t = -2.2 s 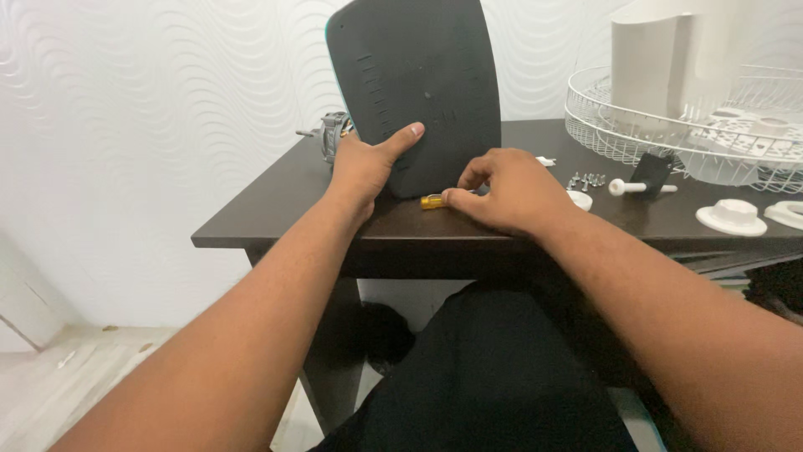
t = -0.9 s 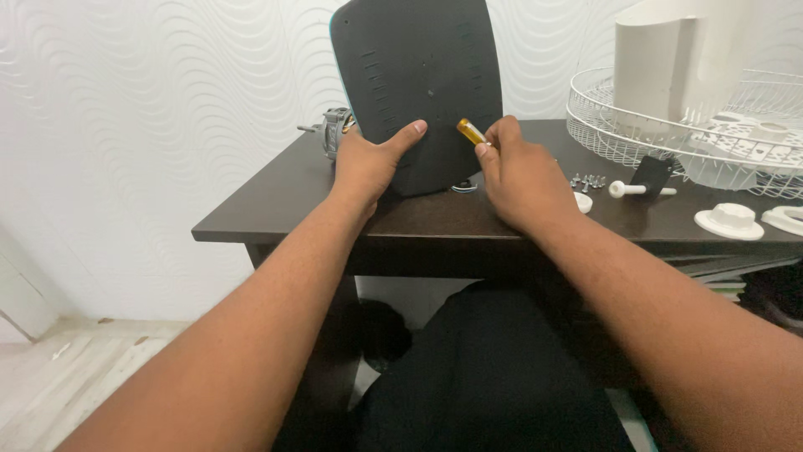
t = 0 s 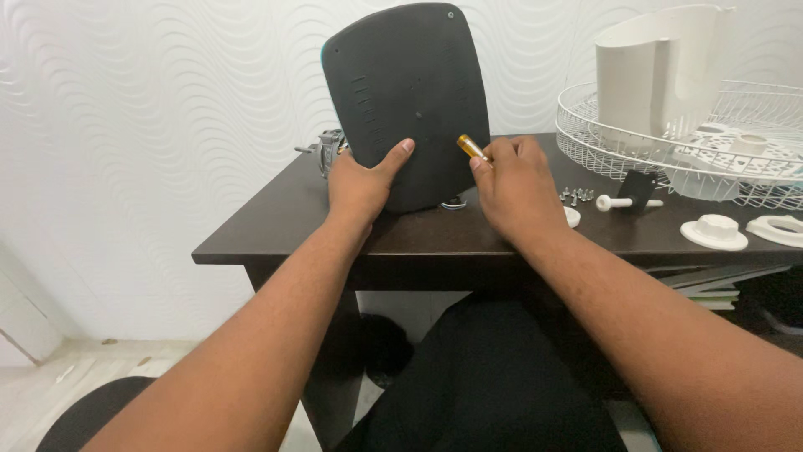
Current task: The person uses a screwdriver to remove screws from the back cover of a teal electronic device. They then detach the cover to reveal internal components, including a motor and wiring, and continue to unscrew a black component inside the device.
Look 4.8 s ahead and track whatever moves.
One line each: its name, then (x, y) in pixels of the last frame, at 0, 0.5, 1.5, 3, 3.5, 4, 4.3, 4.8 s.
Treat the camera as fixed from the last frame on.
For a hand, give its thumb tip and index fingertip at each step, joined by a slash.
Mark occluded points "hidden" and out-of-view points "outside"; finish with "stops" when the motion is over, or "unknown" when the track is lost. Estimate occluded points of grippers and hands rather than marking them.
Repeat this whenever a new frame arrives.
teal device with black vented back cover: (414, 113) (418, 112) (415, 115) (404, 138) (394, 131) (400, 131) stops
yellow-handled screwdriver: (476, 151) (468, 156) (462, 148) (474, 149) (512, 125) (511, 165) (520, 160) (520, 160)
left hand: (409, 145)/(387, 150) (390, 134)/(350, 148) (349, 162)/(321, 146) (351, 149)/(343, 150) (343, 150)/(337, 155) (348, 154)/(342, 163) (357, 167)/(346, 161) (359, 167)/(352, 162)
right hand: (476, 161)/(487, 157) (470, 166)/(480, 163) (463, 161)/(477, 160) (476, 160)/(487, 165) (494, 136)/(514, 146) (496, 168)/(504, 163) (504, 164)/(504, 171) (504, 161)/(506, 172)

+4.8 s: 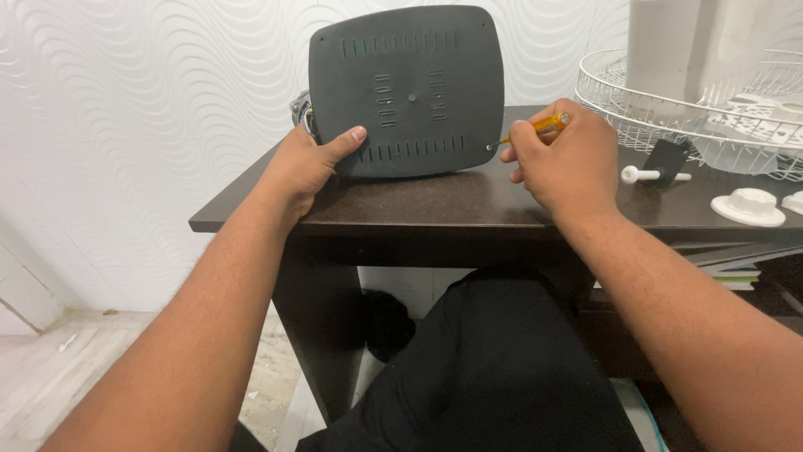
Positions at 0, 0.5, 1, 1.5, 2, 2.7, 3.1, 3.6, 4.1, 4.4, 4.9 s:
yellow-handled screwdriver: (540, 127) (532, 153) (537, 160) (533, 159) (529, 158) (527, 161) (529, 160) stops
left hand: (364, 134)/(357, 129) (371, 143)/(353, 129) (371, 147)/(355, 130) (374, 146)/(357, 129) (291, 61)/(287, 77) (370, 119)/(351, 105) (368, 123)/(348, 123) (360, 121)/(355, 126) stops
right hand: (522, 128)/(523, 140) (507, 146)/(511, 161) (510, 151)/(507, 153) (515, 158)/(512, 146) (513, 149)/(525, 157) (510, 155)/(520, 161) (514, 155)/(521, 160) (512, 155)/(520, 157) (514, 140)/(523, 153) (516, 152)/(520, 153) (515, 147)/(528, 159)

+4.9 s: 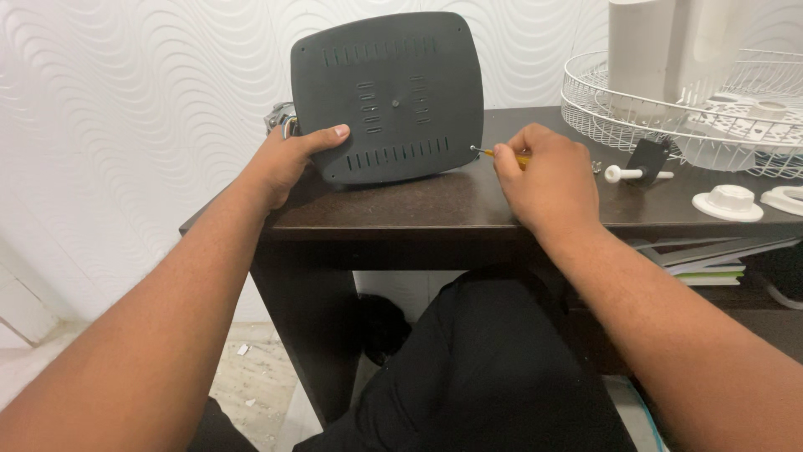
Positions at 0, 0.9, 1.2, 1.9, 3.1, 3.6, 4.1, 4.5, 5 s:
yellow-handled screwdriver: (517, 159) (515, 157) (518, 157) (512, 153) (517, 153) (517, 156) (518, 156) (511, 158) (487, 176)
right hand: (499, 148)/(512, 160) (493, 148)/(504, 147) (497, 150)/(508, 157) (498, 152)/(497, 149) (499, 141)/(509, 151) (497, 146)/(505, 150) (493, 144)/(506, 139) (499, 162)/(493, 152) (447, 184)/(481, 165)

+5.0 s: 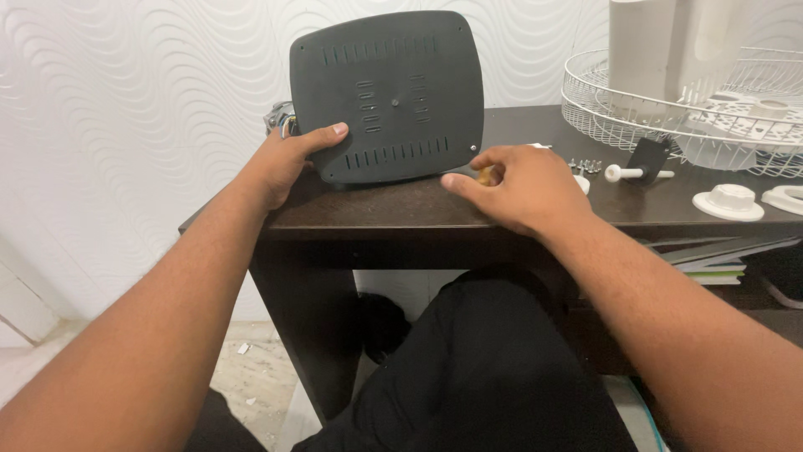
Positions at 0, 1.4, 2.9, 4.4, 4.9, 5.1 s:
yellow-handled screwdriver: (487, 176) (451, 178) stops
small silver screw: (473, 148) hidden hidden (571, 151) (576, 164) (575, 166)
right hand: (446, 184)/(480, 165) (463, 144)/(480, 148) (472, 149)/(476, 145) (579, 149)/(581, 145) (582, 162)/(587, 158) (582, 165)/(584, 161)

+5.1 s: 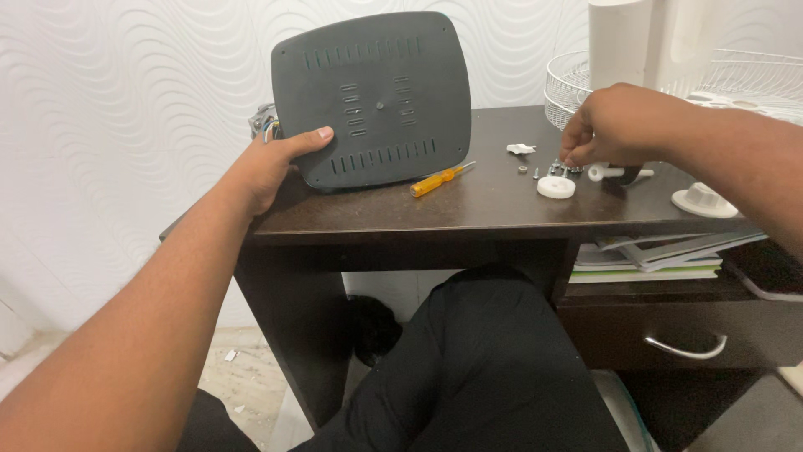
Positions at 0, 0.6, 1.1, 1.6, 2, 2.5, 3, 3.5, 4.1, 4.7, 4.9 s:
yellow-handled screwdriver: (442, 178) (442, 178) (431, 178) (428, 179) (428, 178) (428, 178) (422, 179) (428, 176) (432, 172) stops
left hand: (328, 133)/(328, 129) (328, 136)/(326, 129) (321, 134)/(314, 122) (322, 130)/(317, 113) (323, 132)/(311, 116) (321, 129)/(319, 119) (320, 126)/(316, 117) (321, 128)/(313, 126) (327, 120)/(323, 123) stops
right hand: (570, 165)/(572, 161) (563, 139)/(565, 129) (441, 184)/(434, 164) (443, 188)/(432, 167) (444, 187)/(436, 171) (448, 181)/(445, 174) (445, 173)/(441, 171) (449, 170)/(461, 151) (444, 171)/(471, 119) (449, 174)/(472, 140) (450, 176)/(469, 151)

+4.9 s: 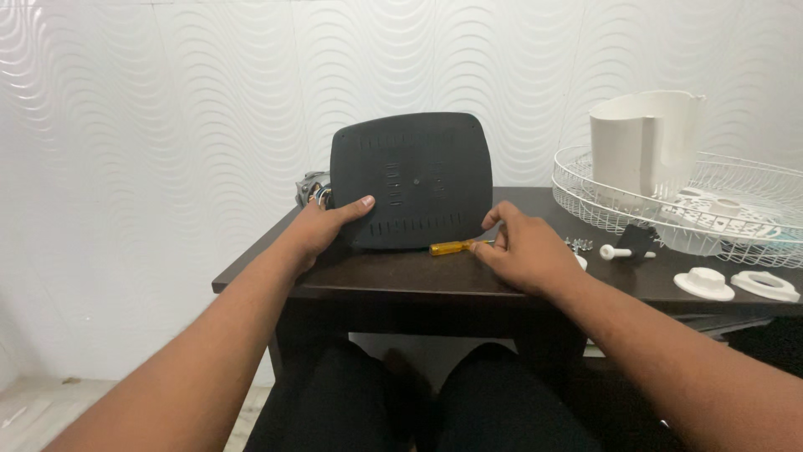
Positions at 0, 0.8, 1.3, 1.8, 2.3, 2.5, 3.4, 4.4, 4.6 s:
yellow-handled screwdriver: (459, 246) (461, 248) (459, 244) (458, 247) (462, 251) (464, 253) (468, 255) (470, 241) (476, 240)
left hand: (371, 203)/(362, 200) (369, 205)/(360, 204) (370, 204)/(354, 205) (368, 198)/(363, 195) (370, 199)/(353, 206) stops
right hand: (476, 250)/(491, 229) (477, 253)/(487, 243) (476, 252)/(485, 242) (469, 260)/(450, 238) (460, 248)/(484, 252) (461, 252)/(485, 253) (460, 246)/(490, 255) (475, 251)/(487, 247) (489, 246)/(491, 236)

